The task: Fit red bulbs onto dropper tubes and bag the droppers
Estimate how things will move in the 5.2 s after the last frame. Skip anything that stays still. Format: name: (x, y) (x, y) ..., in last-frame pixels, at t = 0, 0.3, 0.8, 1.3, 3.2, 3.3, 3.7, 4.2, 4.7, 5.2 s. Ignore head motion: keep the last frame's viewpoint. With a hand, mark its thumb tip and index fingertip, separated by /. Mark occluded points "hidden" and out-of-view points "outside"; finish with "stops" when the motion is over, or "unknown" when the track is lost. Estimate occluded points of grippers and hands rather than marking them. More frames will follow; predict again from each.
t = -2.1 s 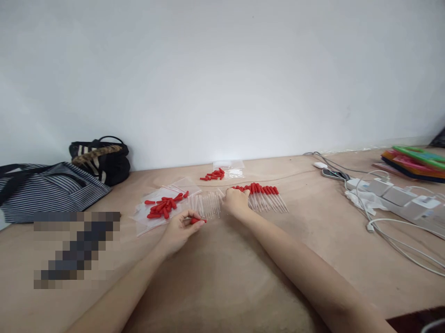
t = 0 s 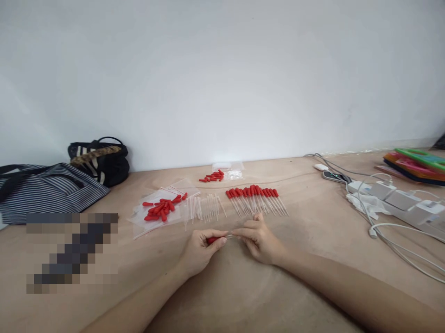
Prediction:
red rubber bulb: (214, 240) (214, 240) (214, 237) (240, 195) hidden hidden hidden hidden hidden hidden
clear dropper tube: (233, 236) (232, 237) (233, 234) (249, 204) hidden hidden hidden hidden hidden hidden
red rubber bulb: hidden hidden hidden hidden (195, 223) (203, 226) (220, 229) (217, 229) (217, 236) (216, 238)
clear dropper tube: hidden hidden hidden (220, 205) (222, 200) (228, 200) (236, 225) (234, 231) (234, 234) (233, 235)
left hand: (227, 241)/(231, 235) (226, 240)/(230, 235) (225, 237)/(228, 233) (185, 216)/(184, 211) (202, 225)/(200, 226) (208, 230)/(207, 229) (226, 234)/(227, 231) (225, 231)/(224, 229) (226, 238)/(227, 234) (227, 239)/(226, 236)
right hand: (242, 237)/(228, 237) (238, 237)/(229, 239) (237, 235)/(231, 239) (251, 206)/(248, 207) (226, 206)/(225, 205) (233, 207)/(231, 211) (243, 229)/(233, 228) (239, 236)/(233, 238) (243, 235)/(236, 236) (237, 237)/(234, 240)

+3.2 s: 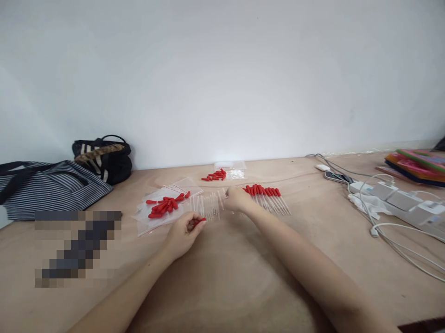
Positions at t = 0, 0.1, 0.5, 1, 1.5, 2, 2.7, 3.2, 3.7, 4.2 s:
red rubber bulb: (199, 220) (207, 224) (223, 226) (221, 227) (220, 233) (219, 235) (218, 233) (226, 211) (252, 191) hidden
clear dropper tube: (225, 198) (231, 198) (239, 222) (237, 229) (237, 231) (237, 233) (236, 231) (240, 214) hidden hidden
left hand: (205, 222)/(204, 223) (212, 227)/(211, 226) (229, 231)/(230, 228) (229, 228)/(228, 227) (229, 235)/(230, 231) (230, 236)/(229, 234) (229, 235)/(228, 233) (217, 227)/(213, 210) (176, 209)/(172, 206) (174, 207)/(168, 207)
right hand: (229, 204)/(228, 203) (236, 206)/(234, 209) (246, 227)/(237, 226) (242, 234)/(236, 236) (246, 233)/(239, 234) (241, 234)/(237, 238) (243, 231)/(238, 235) (246, 217)/(244, 219) (252, 196)/(253, 200) (226, 198)/(227, 199)

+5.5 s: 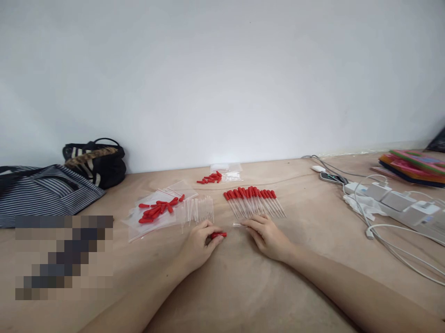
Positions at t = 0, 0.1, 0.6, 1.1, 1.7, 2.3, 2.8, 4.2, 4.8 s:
clear dropper tube: (240, 225) (239, 225) (236, 231) (233, 236) (234, 238) (232, 235) (230, 230) hidden hidden
red rubber bulb: hidden hidden hidden hidden hidden hidden hidden (165, 211) (185, 205)
left hand: (221, 236)/(226, 235) (221, 234)/(224, 235) (223, 234)/(223, 233) (226, 235)/(221, 234) (228, 240)/(222, 238) (227, 239)/(223, 238) (223, 233)/(220, 228) (172, 209)/(167, 207) (181, 210)/(180, 209)
right hand: (250, 228)/(239, 227) (247, 230)/(238, 229) (240, 235)/(234, 236) (238, 241)/(237, 246) (240, 238)/(232, 239) (238, 235)/(226, 236) (241, 229)/(236, 231) (213, 210)/(216, 203) unknown

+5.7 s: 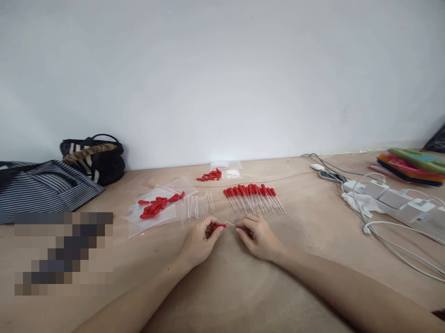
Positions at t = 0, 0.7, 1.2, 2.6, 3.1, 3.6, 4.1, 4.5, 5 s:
red rubber bulb: (218, 226) (217, 228) (219, 233) (269, 194) hidden hidden hidden hidden hidden
red rubber bulb: hidden hidden hidden hidden (159, 208) (197, 214) (209, 222) (220, 229) (219, 225)
clear dropper tube: hidden hidden hidden hidden hidden hidden (241, 204) (241, 218) (236, 226)
left hand: (223, 228)/(222, 229) (225, 230)/(222, 228) (230, 236)/(225, 235) (173, 208)/(169, 204) (167, 205)/(161, 206) (189, 214)/(190, 216) (209, 234)/(215, 236) (225, 233)/(218, 227) (227, 229)/(224, 224)
right hand: (239, 231)/(236, 232) (238, 235)/(232, 236) (243, 232)/(230, 233) (266, 196)/(266, 196) (234, 204)/(234, 207) (212, 201)/(216, 201) (240, 205)/(238, 208) (251, 224)/(243, 223) (243, 231)/(234, 229)

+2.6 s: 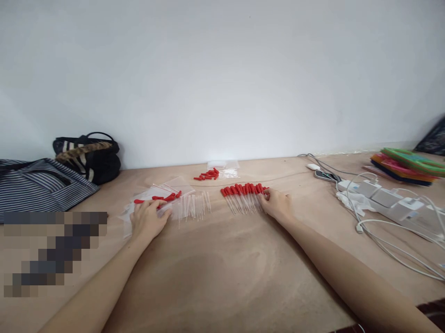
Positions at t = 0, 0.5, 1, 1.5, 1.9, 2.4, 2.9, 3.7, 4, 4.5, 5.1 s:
red rubber bulb: hidden (155, 208) (194, 214) (205, 221) (216, 228) (215, 224) (215, 230) (216, 233) (216, 231) (268, 192) hidden
clear dropper tube: hidden hidden hidden (237, 203) (237, 217) (232, 225) (232, 230) (234, 231) (233, 229) hidden hidden
left hand: (169, 208)/(165, 203) (163, 204)/(157, 205) (185, 214)/(186, 216) (205, 233)/(211, 235) (221, 232)/(214, 226) (223, 228)/(220, 223) (225, 234)/(221, 223) (224, 238)/(223, 234) (224, 235)/(223, 230) (187, 209)/(186, 206) (175, 206)/(172, 203)
right hand: (262, 195)/(263, 195) (230, 204)/(230, 207) (209, 201)/(212, 201) (236, 205)/(234, 207) (247, 223)/(239, 222) (239, 230)/(230, 228) (241, 233)/(228, 233) (239, 232)/(232, 233) (238, 231)/(231, 231) (273, 196)/(272, 199) (259, 199)/(258, 199)

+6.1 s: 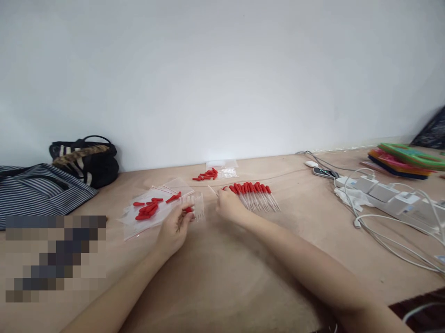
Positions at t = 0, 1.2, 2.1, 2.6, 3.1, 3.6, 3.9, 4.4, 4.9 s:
red rubber bulb: (187, 210) (213, 227) (215, 230) (215, 230) (247, 196) (268, 194) (268, 194) hidden hidden
clear dropper tube: (214, 192) (229, 227) (232, 230) (232, 230) (258, 204) hidden hidden hidden hidden
red rubber bulb: (172, 199) (172, 199) (172, 199) (172, 199) (172, 199) (172, 199) (172, 199) (176, 197) (192, 222)
left hand: (192, 214)/(194, 206) (222, 230)/(218, 225) (223, 236)/(223, 224) (223, 234)/(222, 230) (207, 221)/(200, 202) (179, 209)/(176, 204) (171, 207)/(167, 202) (171, 196)/(168, 200) (187, 226)/(196, 219)
right hand: (220, 206)/(217, 203) (235, 233)/(227, 232) (236, 232)/(228, 232) (236, 231)/(229, 233) (254, 204)/(249, 204) (268, 195)/(265, 195) (266, 195)/(264, 192) (205, 203)/(207, 198) (198, 203)/(200, 199)

